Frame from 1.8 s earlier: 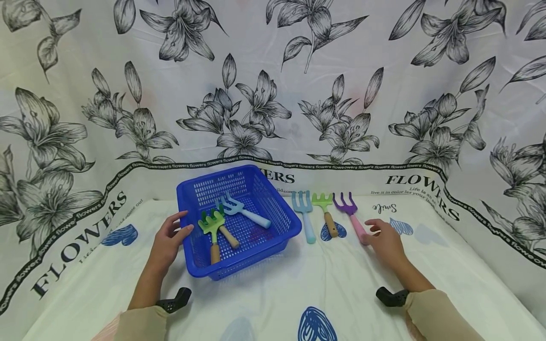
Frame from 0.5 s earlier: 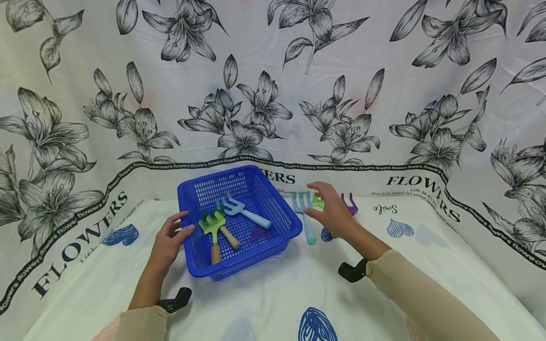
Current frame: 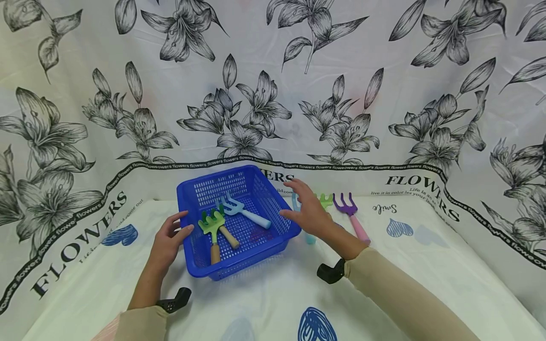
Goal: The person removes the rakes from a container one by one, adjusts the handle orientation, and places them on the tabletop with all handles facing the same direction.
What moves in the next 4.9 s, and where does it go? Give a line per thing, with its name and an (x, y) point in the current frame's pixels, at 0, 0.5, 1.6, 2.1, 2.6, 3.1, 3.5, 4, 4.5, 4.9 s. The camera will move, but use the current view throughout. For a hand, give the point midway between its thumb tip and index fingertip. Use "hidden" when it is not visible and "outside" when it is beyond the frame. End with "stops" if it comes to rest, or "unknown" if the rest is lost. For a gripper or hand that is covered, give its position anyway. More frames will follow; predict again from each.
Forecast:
light blue toy rake: (245, 212) (245, 212) (245, 212) (243, 215) (241, 213) (247, 207) (252, 204) (258, 205) (274, 211) (277, 210)
right hand: (276, 198) (255, 204) (240, 230) (239, 239) (238, 229) (243, 208) (249, 202) (266, 198) (289, 196) (294, 195)

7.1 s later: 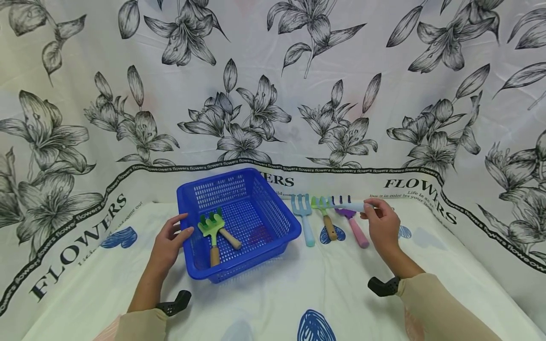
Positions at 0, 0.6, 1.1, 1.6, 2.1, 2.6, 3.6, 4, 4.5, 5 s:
light blue toy rake: (343, 206) (360, 208) (372, 206) (378, 206) (379, 210) (375, 213) (374, 217) stops
right hand: (361, 203) (378, 206) (389, 206) (394, 208) (394, 217) (387, 227) (383, 239) (380, 229) (351, 219) (325, 214)

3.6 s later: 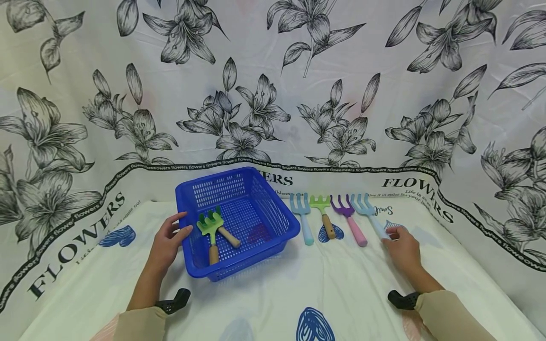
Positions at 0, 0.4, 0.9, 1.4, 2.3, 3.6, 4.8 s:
right hand: (381, 237) (378, 228) (349, 218) (324, 213) (278, 211) (236, 216) (223, 238)

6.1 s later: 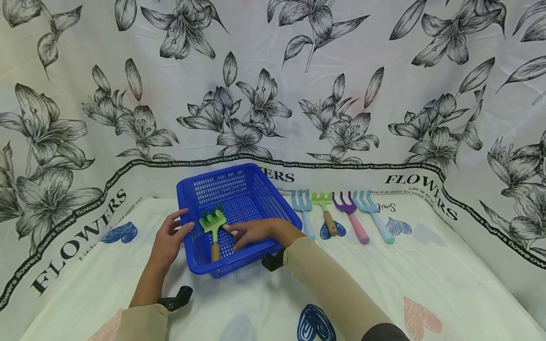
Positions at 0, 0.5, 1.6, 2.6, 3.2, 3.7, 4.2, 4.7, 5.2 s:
dark green rake with pale wooden handle: (225, 225) (231, 225) (250, 206) (246, 210) (245, 210) (252, 197) (265, 190) (291, 183) (317, 187)
right hand: (222, 241) (225, 234) (241, 206) (240, 206) (243, 201) (254, 192) (270, 186) (302, 182) (328, 189)

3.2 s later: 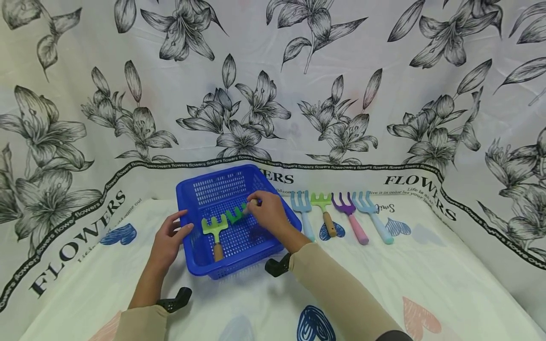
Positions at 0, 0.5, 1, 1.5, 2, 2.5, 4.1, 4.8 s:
dark green rake with pale wooden handle: (244, 211) (252, 198) (265, 191) (290, 184) (316, 188) (342, 196) (388, 208) (397, 209)
right hand: (242, 202) (254, 193) (270, 187) (301, 182) (327, 190) (351, 198) (395, 208) (405, 213)

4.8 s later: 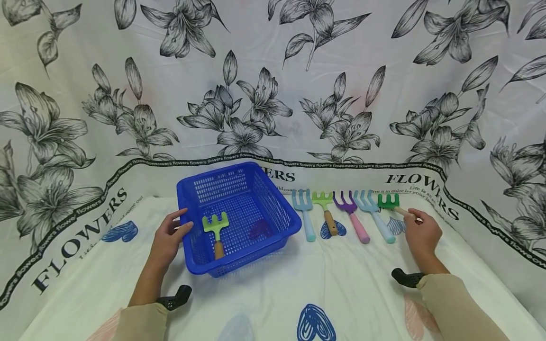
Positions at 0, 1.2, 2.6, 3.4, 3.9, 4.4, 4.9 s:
right hand: (407, 212) (404, 225) (347, 198) (315, 204) (293, 207) (274, 207) (256, 209)

